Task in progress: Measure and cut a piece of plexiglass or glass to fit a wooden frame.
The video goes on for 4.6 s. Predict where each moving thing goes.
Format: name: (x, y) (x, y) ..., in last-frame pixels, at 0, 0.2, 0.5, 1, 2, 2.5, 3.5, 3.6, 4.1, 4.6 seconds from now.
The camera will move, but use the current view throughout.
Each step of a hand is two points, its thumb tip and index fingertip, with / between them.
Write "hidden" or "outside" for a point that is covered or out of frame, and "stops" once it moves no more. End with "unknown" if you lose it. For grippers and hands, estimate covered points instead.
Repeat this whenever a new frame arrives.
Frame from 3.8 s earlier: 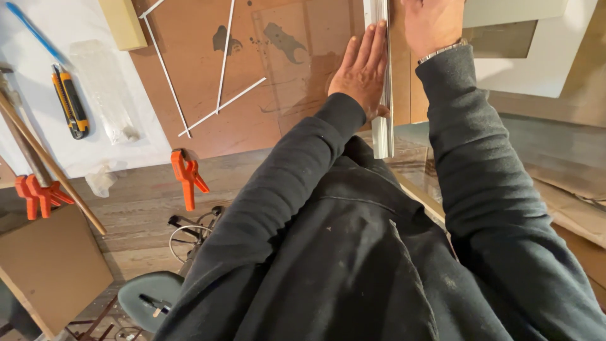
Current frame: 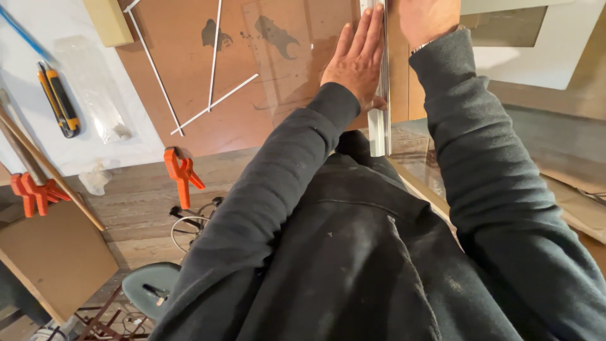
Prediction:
silver metal ruler: (378, 74) (380, 74) (385, 78) (383, 84) hidden hidden outside stops
brass-tipped glass cutter: hidden hidden (425, 139) (403, 146) hidden hidden hidden hidden hidden hidden
clear glass sheet: (320, 64) (320, 64) (320, 64) (320, 64) (320, 64) (320, 64) (388, 36) (387, 34) (382, 33) (382, 33)
narrow glass strip: hidden hidden hidden hidden hidden hidden (462, 15) (464, 15) (466, 14) outside
left hand: (382, 105)/(379, 20) (384, 106)/(380, 21) (385, 101)/(379, 20) (386, 102)/(379, 19) (298, 118)/(264, 91) (289, 112)/(260, 88) (322, 100)/(316, 61) (322, 100)/(316, 60) (324, 101)/(315, 62) (371, 90)/(369, 63)

